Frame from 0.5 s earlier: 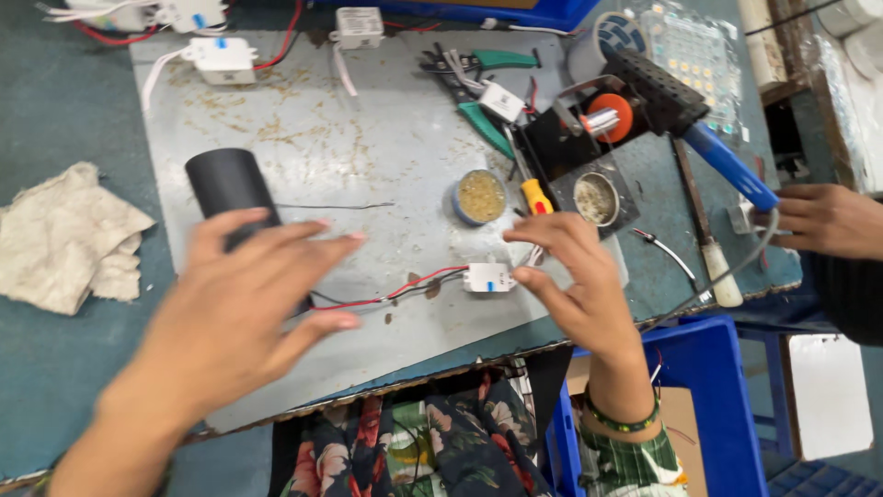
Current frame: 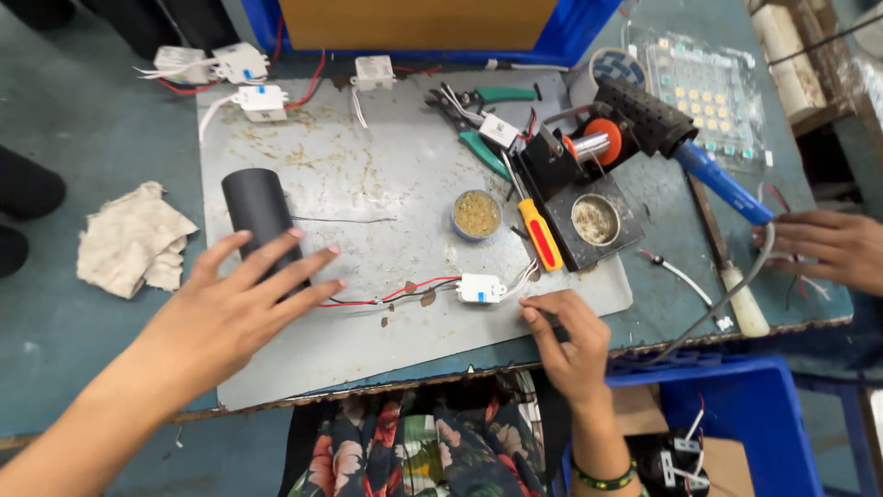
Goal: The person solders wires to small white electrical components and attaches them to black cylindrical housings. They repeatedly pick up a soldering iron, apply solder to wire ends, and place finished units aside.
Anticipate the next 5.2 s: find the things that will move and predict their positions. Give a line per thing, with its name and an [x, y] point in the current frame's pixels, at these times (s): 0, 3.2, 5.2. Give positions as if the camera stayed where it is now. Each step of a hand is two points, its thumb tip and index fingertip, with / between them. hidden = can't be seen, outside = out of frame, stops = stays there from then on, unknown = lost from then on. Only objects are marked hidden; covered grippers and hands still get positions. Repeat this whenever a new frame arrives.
black cylindrical housing: [265, 232] outside outside
small white LED driver with wires: [480, 289] outside hidden
left hand: [256, 310]/[333, 272] outside outside
right hand: [527, 310]/[529, 302] [492, 261]/[493, 255] unknown

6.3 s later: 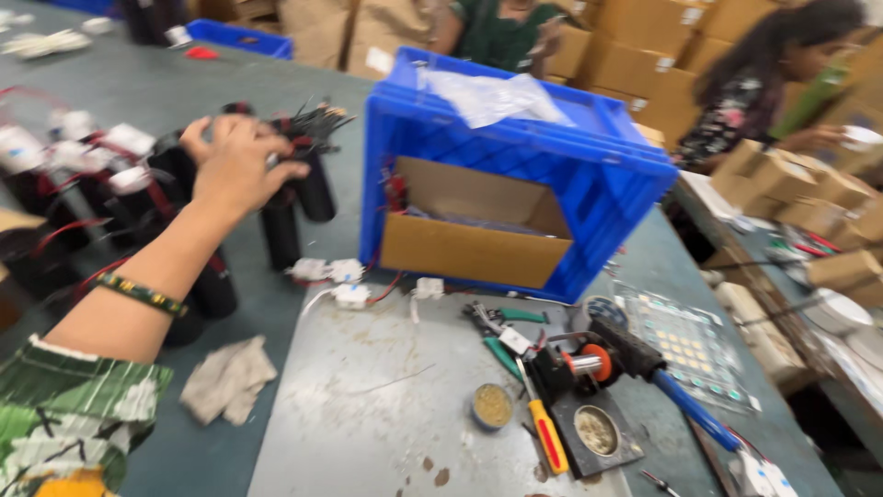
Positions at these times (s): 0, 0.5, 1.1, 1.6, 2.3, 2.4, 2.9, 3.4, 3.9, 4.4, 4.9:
black cylindrical housing: [312, 184] [260, 375] [279, 418] [292, 422] stops
small white LED driver with wires: [350, 294] [350, 294] [350, 294] [391, 378] outside outside outside outside [520, 495] outside outside
left hand: [307, 175]/[287, 157] [244, 422]/[237, 405] [346, 465]/[366, 426] [390, 314]/[384, 305] outside outside outside outside outside/[456, 491] [452, 487]/[451, 481] outside
right hand: [526, 481]/[529, 479] outside outside outside outside/[495, 490] outside/[499, 490] [524, 423]/[528, 425] [512, 417]/[518, 418] [504, 435]/[500, 439] [477, 479]/[475, 485] [452, 468]/[454, 462]

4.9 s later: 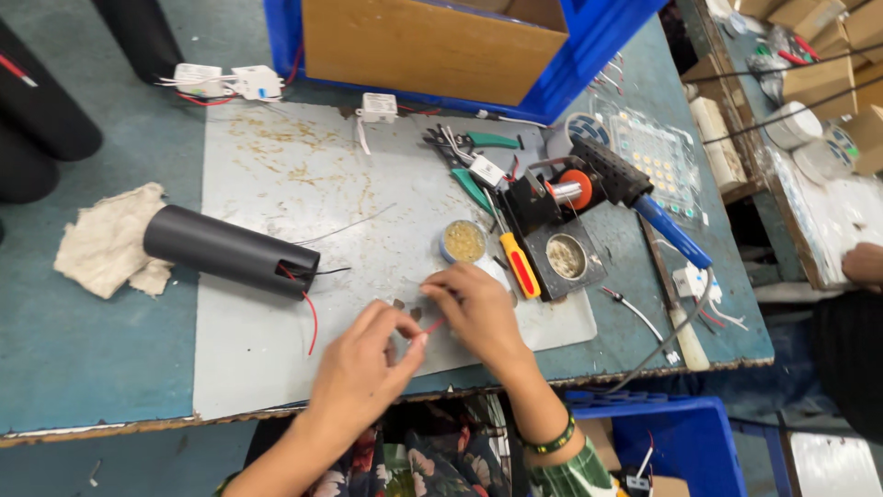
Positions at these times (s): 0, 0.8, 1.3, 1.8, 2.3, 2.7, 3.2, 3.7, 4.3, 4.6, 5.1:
black cylindrical housing: [232, 253] [232, 253] [232, 253] [232, 253] [232, 253] [232, 253] [226, 260] [225, 279] [210, 260] [239, 258] [338, 246]
small white LED driver with wires: [469, 339] [480, 330] [484, 332] [489, 321] [488, 321] [495, 319] [477, 321] [485, 324] stops
left hand: [424, 345]/[410, 330] [439, 333]/[439, 315] [426, 307]/[427, 303] [421, 319]/[422, 303] [421, 333]/[423, 320] [415, 316]/[417, 300] [297, 316]/[322, 302] [315, 309]/[324, 300] [327, 268]/[327, 246] [359, 249]/[357, 243] [451, 245]/[454, 233]
right hand: [433, 286]/[434, 281] [459, 347]/[475, 304] [474, 350]/[474, 312] [470, 341]/[476, 300] [471, 338]/[482, 301] [472, 343]/[491, 295] [477, 342]/[485, 319] [478, 345]/[485, 324] [492, 346]/[500, 327] [497, 344]/[505, 327] [501, 340]/[510, 326]

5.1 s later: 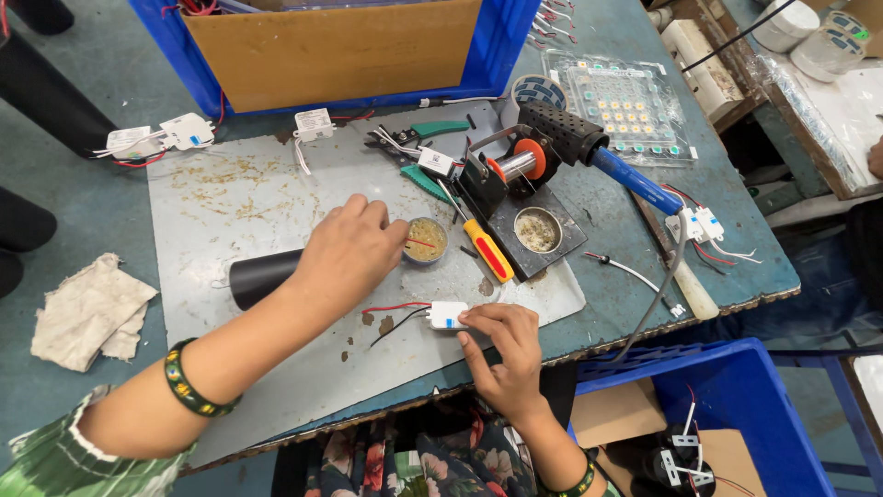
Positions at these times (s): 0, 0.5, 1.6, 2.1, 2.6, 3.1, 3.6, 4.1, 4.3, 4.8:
black cylindrical housing: [297, 273] [307, 273] [283, 285] [286, 283] [270, 298] [194, 354] [194, 343] [203, 350] [204, 355] [211, 354]
blue-handled soldering iron: [625, 175] [625, 175] [625, 175] [625, 175] [625, 175] [625, 175] [625, 175] [618, 165] [673, 210] [426, 264]
left hand: [393, 249]/[394, 236] [398, 247]/[397, 242] [377, 256]/[384, 245] [399, 253]/[391, 245] [356, 283]/[359, 270] [275, 350]/[279, 331] [306, 321]/[306, 314] [306, 328]/[300, 324] [301, 329]/[291, 329] [303, 328]/[293, 330]
right hand: [461, 334]/[465, 319] [461, 335]/[464, 320] [462, 335]/[466, 320] [462, 336]/[466, 321] [454, 352]/[457, 342] [277, 440]/[272, 361] [552, 278]/[571, 258] [614, 162]/[627, 149] [682, 200]/[687, 198] [436, 271]/[443, 251]

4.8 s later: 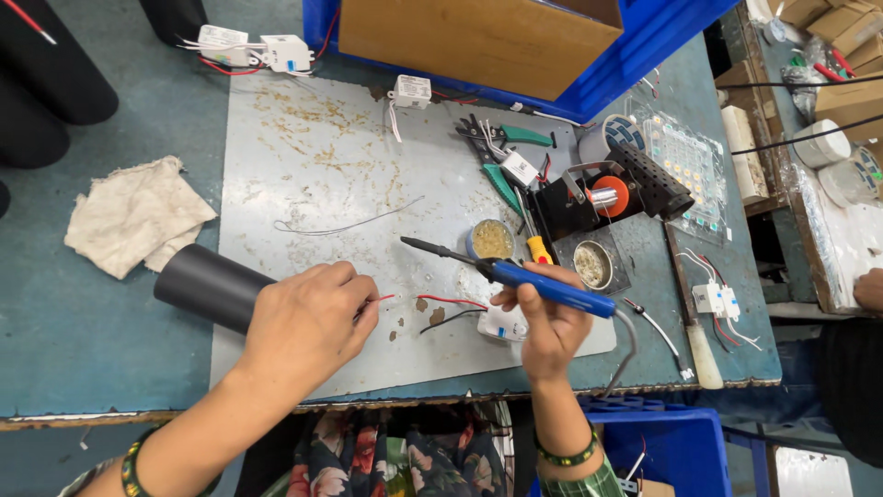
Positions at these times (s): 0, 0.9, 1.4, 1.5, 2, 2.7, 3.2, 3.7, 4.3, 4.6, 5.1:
black cylindrical housing: [237, 295] [241, 297] [261, 293] stops
blue-handled soldering iron: [531, 283] [569, 314] [562, 365] [552, 364] [537, 361] [526, 359] [522, 358] [531, 360] [524, 360] [518, 359] [544, 369]
right hand: [525, 289]/[532, 270] [568, 316]/[574, 295] [556, 374]/[569, 349] [544, 373]/[557, 348] [525, 365]/[540, 343] [516, 366]/[531, 342] [512, 366]/[527, 343] [523, 367]/[538, 343] [516, 366]/[531, 342] [509, 366]/[524, 341] [538, 376]/[555, 352]

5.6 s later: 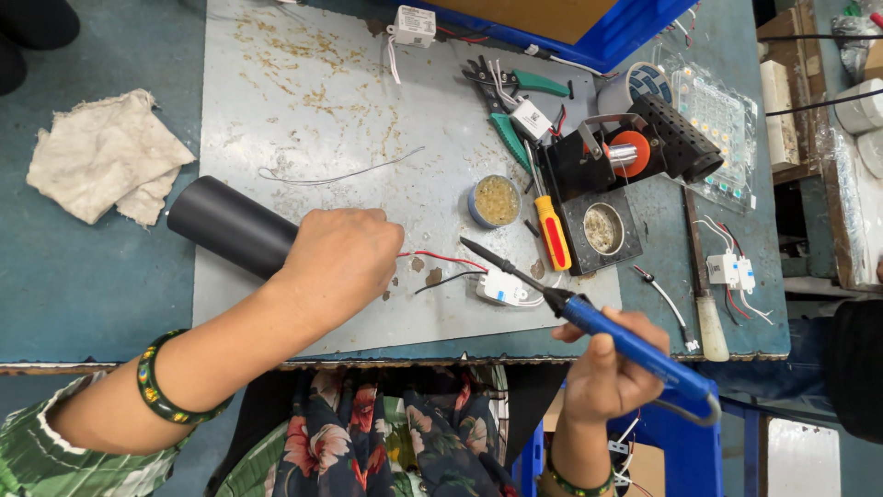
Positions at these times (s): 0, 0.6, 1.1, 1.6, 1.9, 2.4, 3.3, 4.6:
blue-handled soldering iron: [607, 331] [614, 306] [555, 206] [545, 198] [546, 200] [572, 219] [574, 302] [739, 227]
left hand: [380, 258]/[375, 257] [391, 282]/[379, 257] [355, 301]/[369, 291] [366, 291]/[375, 288] [383, 299]/[380, 288] [378, 285]/[383, 281] [386, 274]/[394, 268] [390, 280]/[388, 272]
right hand: [604, 334]/[615, 311] [621, 308]/[620, 290] [556, 209]/[560, 195] [550, 198]/[550, 186] [551, 200]/[550, 190] [583, 223]/[576, 209] [586, 308]/[584, 287] [749, 222]/[742, 215]

